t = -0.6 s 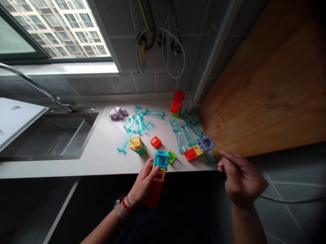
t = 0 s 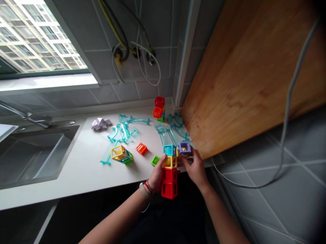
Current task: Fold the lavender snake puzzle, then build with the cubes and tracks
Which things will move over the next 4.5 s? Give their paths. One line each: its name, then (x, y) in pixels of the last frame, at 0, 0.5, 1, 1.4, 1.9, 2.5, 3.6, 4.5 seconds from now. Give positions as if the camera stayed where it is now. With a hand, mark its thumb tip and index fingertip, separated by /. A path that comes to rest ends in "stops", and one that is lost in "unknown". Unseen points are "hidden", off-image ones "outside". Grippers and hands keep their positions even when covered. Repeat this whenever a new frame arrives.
blue cube: (170, 150) (167, 152) (170, 152) (166, 159) (152, 174) (145, 179) (158, 187) (169, 190)
yellow cube: (171, 163) (168, 162) (169, 163) (164, 174) (152, 193) (149, 195) (154, 203) (172, 205)
pair of red cubes: (170, 184) (167, 181) (165, 183) (159, 193) (146, 218) (152, 223) (159, 228) (177, 226)
purple cube: (185, 148) (182, 149) (193, 146) (193, 134) (168, 132) (158, 147) (170, 141) (160, 145)
yellow cube: (182, 156) (178, 157) (187, 154) (187, 144) (166, 145) (159, 162) (166, 156) (161, 159)
green cube: hidden hidden (181, 159) (180, 154) (163, 158) (162, 178) (167, 175) (165, 176)
left hand: (167, 154)/(178, 158) (165, 155)/(169, 155) (169, 155)/(170, 158) (165, 165)/(166, 162) (152, 185)/(153, 172) (150, 188)/(146, 178) (168, 200)/(157, 185) (161, 184)/(161, 172)
right hand: (183, 157)/(186, 147) (178, 160)/(180, 152) (185, 159)/(187, 152) (185, 152)/(185, 143) (169, 152)/(166, 141) (165, 172)/(163, 150) (174, 169)/(171, 151) (168, 167)/(164, 159)

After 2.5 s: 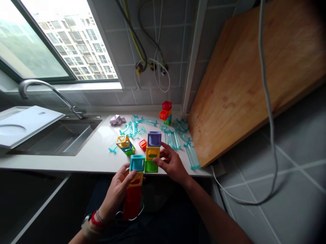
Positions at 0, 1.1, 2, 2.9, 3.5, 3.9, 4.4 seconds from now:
blue cube: (137, 164) (147, 175) (155, 179) (155, 174) (153, 187) (154, 189) (149, 196)
yellow cube: (137, 178) (139, 187) (154, 192) (152, 188) (150, 199) (151, 202) (149, 208)
pair of red cubes: (132, 203) (137, 211) (153, 211) (147, 207) (148, 213) (149, 215) (148, 218)
purple cube: (154, 139) (164, 133) (156, 137) (164, 136) (161, 148) (161, 150) (153, 157)
yellow cube: (153, 153) (159, 147) (155, 151) (161, 148) (159, 162) (159, 164) (152, 173)
green cube: (151, 166) (154, 161) (155, 165) (157, 161) (155, 175) (156, 177) (151, 184)
left hand: (138, 170)/(139, 165) (152, 188)/(147, 173) (149, 171)/(154, 164) (153, 176)/(158, 172) (155, 178)/(158, 171) (156, 181)/(158, 174) (151, 176)/(158, 171)
right hand: (154, 160)/(158, 143) (160, 155)/(164, 143) (157, 155)/(157, 150) (160, 152)/(163, 149) (157, 155)/(157, 149) (157, 155)/(157, 151) (150, 163)/(150, 155)

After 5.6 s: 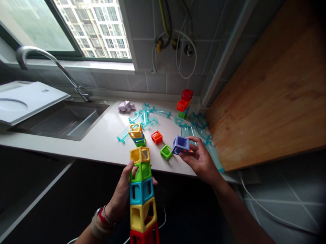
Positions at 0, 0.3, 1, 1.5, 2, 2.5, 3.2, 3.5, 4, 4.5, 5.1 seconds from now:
blue cube: (142, 190) (132, 200) (125, 207) (123, 219) (107, 201) (70, 138) (90, 127) stops
yellow cube: (144, 215) (134, 222) (125, 225) (119, 232) (109, 215) (77, 145) (96, 135) (99, 136) (98, 133) stops
pair of red cubes: (145, 237) (136, 237) (130, 239) (121, 242) (119, 232) (93, 150) (105, 143) stops
purple cube: (181, 145) (178, 135) (170, 133) stops
yellow cube: (140, 156) (134, 164) (136, 169) (142, 175) (187, 173) (184, 177) (188, 181) (186, 179) (179, 177) (183, 182) (166, 185)
green cube: (141, 171) (130, 181) (121, 189) (120, 196) (102, 182) (51, 125) (78, 117) stops
yellow cube: (135, 130) (135, 130) (135, 130) (135, 130) (135, 130) (135, 130) (135, 130) (135, 130) (135, 130) (136, 132) (146, 180)
blue and green cube stack: (140, 140) (140, 140) (140, 140) (140, 140) (140, 140) (140, 140) (140, 140) (140, 140) (140, 140) (141, 143) (137, 209)
left hand: (137, 161)/(152, 172) (128, 169)/(144, 183) (132, 184)/(142, 173) (137, 197)/(138, 197) (113, 181)/(123, 176) (63, 125)/(63, 115) (90, 127)/(89, 121) (98, 132)/(92, 125) (129, 154)/(115, 135) (140, 139)/(138, 132) (148, 191)/(151, 176)
right hand: (181, 155)/(186, 140) (177, 141)/(181, 131) (145, 164)/(147, 146) (145, 174)/(144, 164) (189, 174)/(193, 164) (187, 179)/(188, 168) (192, 182)/(191, 172) (190, 181)/(189, 171) (193, 173)/(177, 173) (194, 180)/(183, 171) (163, 186)/(169, 172)

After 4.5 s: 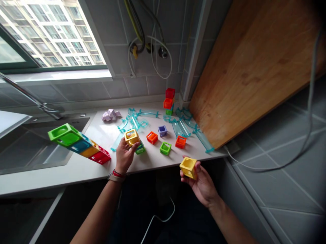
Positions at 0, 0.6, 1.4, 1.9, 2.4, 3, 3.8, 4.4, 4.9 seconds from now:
yellow cube: (188, 167) (177, 173) (189, 170) (195, 173) (204, 159) (202, 156) (190, 169) (180, 174) (186, 176)
yellow cube: (132, 137) (157, 176) (169, 173) (176, 175) (191, 150) (194, 144) (185, 154) (181, 157) (182, 158)
blue and green cube stack: (139, 147) (156, 205) (172, 192) (178, 201) (170, 189) (136, 149) (141, 146) stops
left hand: (139, 143)/(134, 137) (163, 184)/(160, 172) (177, 186)/(168, 168) (184, 188)/(174, 168) (175, 179)/(161, 157) (137, 147)/(132, 142) (179, 166)/(183, 159) (174, 164)/(179, 159) (174, 167)/(178, 164)
right hand: (197, 162)/(185, 159) (175, 174)/(175, 162) (185, 182)/(183, 162) (189, 184)/(181, 163) (200, 150)/(191, 147) (204, 144)/(192, 142) (192, 160)/(188, 152) (188, 168)/(188, 164) (192, 167)/(187, 162)

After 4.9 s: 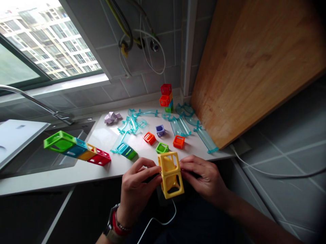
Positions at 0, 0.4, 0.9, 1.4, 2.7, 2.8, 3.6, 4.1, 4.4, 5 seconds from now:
yellow cube: (87, 152) (87, 152) (87, 152) (87, 152) (87, 152) (87, 152) (87, 152) (87, 152) (87, 152) (83, 157)
pair of red cubes: (100, 157) (100, 157) (100, 157) (100, 157) (100, 157) (100, 157) (100, 157) (100, 157) (100, 157) (95, 162)
yellow cube: (173, 184) (175, 183) (175, 163) (175, 166) (182, 175) (182, 175) (186, 175) (192, 166) (166, 181) (143, 166)
yellow cube: (169, 164) (167, 164) (160, 166) (157, 165) (163, 172) (163, 172) (169, 171) (176, 161) (153, 180) (136, 164)
left hand: (161, 174)/(164, 170) (169, 181)/(169, 181) (160, 173)/(169, 168) (165, 174)/(172, 180) (171, 184)/(176, 190) (171, 184)/(177, 186) (170, 182)/(172, 192) (141, 186)/(146, 178) (90, 177)/(92, 172) (76, 155)/(82, 147)
right hand: (180, 174)/(174, 169) (179, 172)/(171, 170) (186, 153)/(183, 153) (180, 170)/(174, 168) (176, 191)/(175, 164) (176, 191)/(175, 163) (175, 185)/(173, 163) (179, 169)/(180, 156) (156, 185)/(157, 171) (142, 168)/(136, 156)

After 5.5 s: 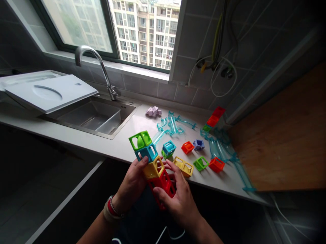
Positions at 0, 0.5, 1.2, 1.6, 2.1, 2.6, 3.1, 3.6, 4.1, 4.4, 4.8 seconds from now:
blue cube: (147, 153) (156, 160) (132, 140) (135, 141) stops
yellow cube: (154, 169) (160, 176) (186, 184) (193, 183) (201, 187) (195, 190) (195, 187) (194, 189) (197, 193) stops
pair of red cubes: (162, 189) (168, 201) (189, 215) (195, 211) (204, 216) (202, 213) (205, 201) stops
yellow cube: (187, 169) (187, 169) (187, 169) (187, 169) (189, 168) (177, 185) (179, 194) (177, 200) (179, 207) stops
green cube: (140, 141) (152, 147) (140, 135) (142, 137) stops
yellow cube: (179, 164) (179, 164) (179, 164) (179, 164) (180, 169) (182, 175) (183, 179) (180, 182) (181, 186) stops
left hand: (148, 156)/(156, 153) (159, 163)/(163, 159) (137, 142)/(131, 136) (146, 151)/(138, 140) (182, 170)/(190, 160) (188, 182)/(179, 173) (188, 184)/(177, 180) (188, 189)/(180, 172) (190, 196)/(180, 174) (190, 196)/(183, 176) (189, 194)/(183, 177)
right hand: (158, 189)/(167, 163) (168, 188)/(165, 177) (195, 197)/(188, 186) (203, 193)/(197, 183) (211, 198)/(206, 191) (204, 203)/(203, 188) (207, 202)/(204, 184) (208, 203)/(201, 184) (207, 208)/(202, 188) (207, 205)/(201, 187) (206, 203)/(201, 186)

